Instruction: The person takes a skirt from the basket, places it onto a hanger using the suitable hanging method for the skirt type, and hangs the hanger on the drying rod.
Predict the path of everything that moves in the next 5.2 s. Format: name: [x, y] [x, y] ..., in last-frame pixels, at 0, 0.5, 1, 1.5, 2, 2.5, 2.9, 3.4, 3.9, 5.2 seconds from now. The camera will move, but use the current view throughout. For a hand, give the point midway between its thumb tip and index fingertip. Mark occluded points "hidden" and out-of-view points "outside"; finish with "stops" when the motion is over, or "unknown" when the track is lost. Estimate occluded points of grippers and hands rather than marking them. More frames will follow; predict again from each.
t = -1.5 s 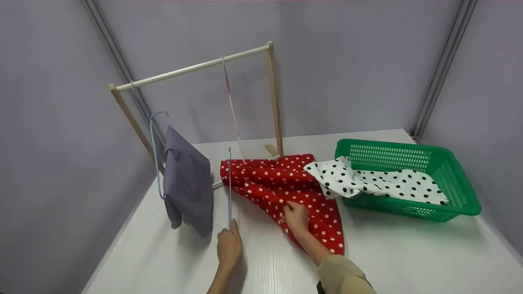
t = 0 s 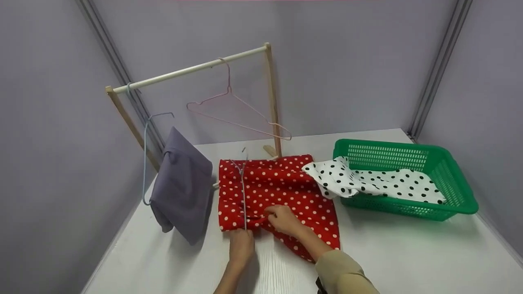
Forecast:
lavender-blue wire hanger: [244, 190] [261, 193] [268, 200] [270, 199] [275, 199] [291, 195] [297, 193] [291, 194] [283, 194] [275, 198]
left hand: [248, 236] [256, 239] [232, 224] [237, 225] [251, 231] [252, 232] [251, 232] [246, 235] [260, 221] [279, 212]
right hand: [264, 213] [260, 203] [265, 207] [266, 206] [272, 205] [286, 203] [294, 200] [288, 199] [279, 200] [314, 186]

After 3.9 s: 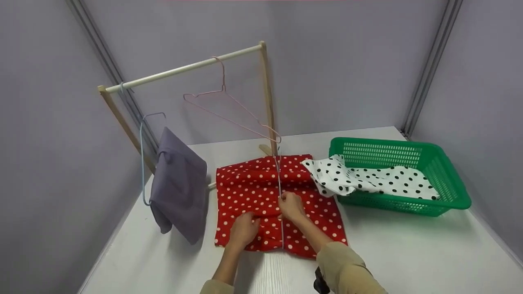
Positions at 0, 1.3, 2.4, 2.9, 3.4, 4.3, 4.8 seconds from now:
red polka-dot skirt: [275, 201] [279, 201] [278, 201] [273, 203] [264, 198] [228, 161] [215, 152]
lavender-blue wire hanger: [280, 194] [273, 197] [266, 195] [259, 196] [247, 185] [204, 131] [188, 111]
left hand: [257, 221] [277, 212] [271, 207] [266, 207] [254, 195] [214, 141] [199, 123]
right hand: [277, 199] [311, 185] [365, 185] stops

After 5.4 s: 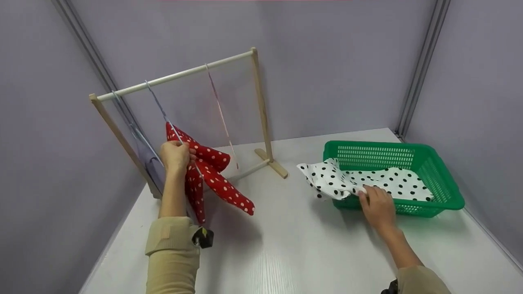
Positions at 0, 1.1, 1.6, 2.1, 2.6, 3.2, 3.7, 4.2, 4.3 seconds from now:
white skirt with black dots: [364, 181] [364, 181] [364, 181] [362, 181] [363, 181] [362, 182] [352, 180] [336, 174] [333, 172]
left hand: [186, 146] [227, 152] [306, 184] [319, 190] [326, 191] [321, 189] [307, 177] [286, 169] [283, 168]
right hand: [361, 190] [364, 191] [378, 198] [376, 200] [376, 201] [377, 201] [381, 201] [380, 196] [380, 196]

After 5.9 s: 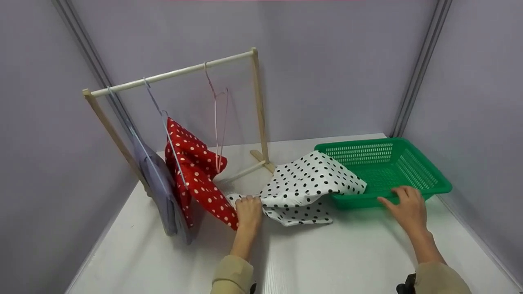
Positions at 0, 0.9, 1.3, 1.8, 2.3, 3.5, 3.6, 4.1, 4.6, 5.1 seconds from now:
white skirt with black dots: hidden [302, 188] [303, 188] [300, 188] [298, 185] [297, 187] [296, 187] [294, 190] [294, 194] [293, 196]

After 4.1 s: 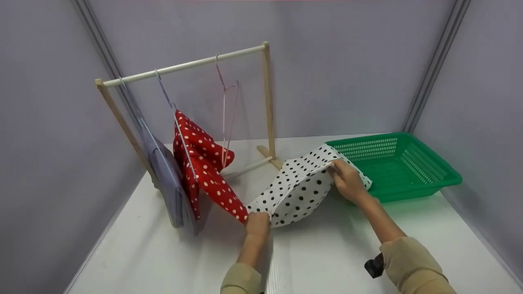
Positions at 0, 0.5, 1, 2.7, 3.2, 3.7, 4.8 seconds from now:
white skirt with black dots: [304, 184] [304, 188] [303, 190] [313, 189] [314, 198] [311, 200] [296, 200]
left hand: [264, 222] [266, 223] [267, 222] [293, 216] [297, 235] [305, 241] [303, 237]
right hand: [327, 168] [323, 161] [315, 158] [318, 244] [347, 180] [344, 169] [311, 177]

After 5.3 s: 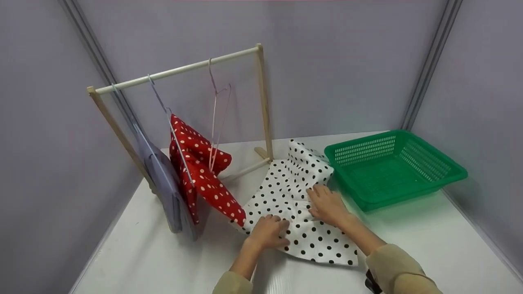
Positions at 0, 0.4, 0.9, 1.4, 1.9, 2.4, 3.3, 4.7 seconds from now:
left hand: [287, 234] [276, 233] [276, 240] [280, 238] [286, 237] stops
right hand: [308, 202] [310, 223] [310, 216] [313, 211] [326, 207] [333, 219] [331, 220] [326, 217]

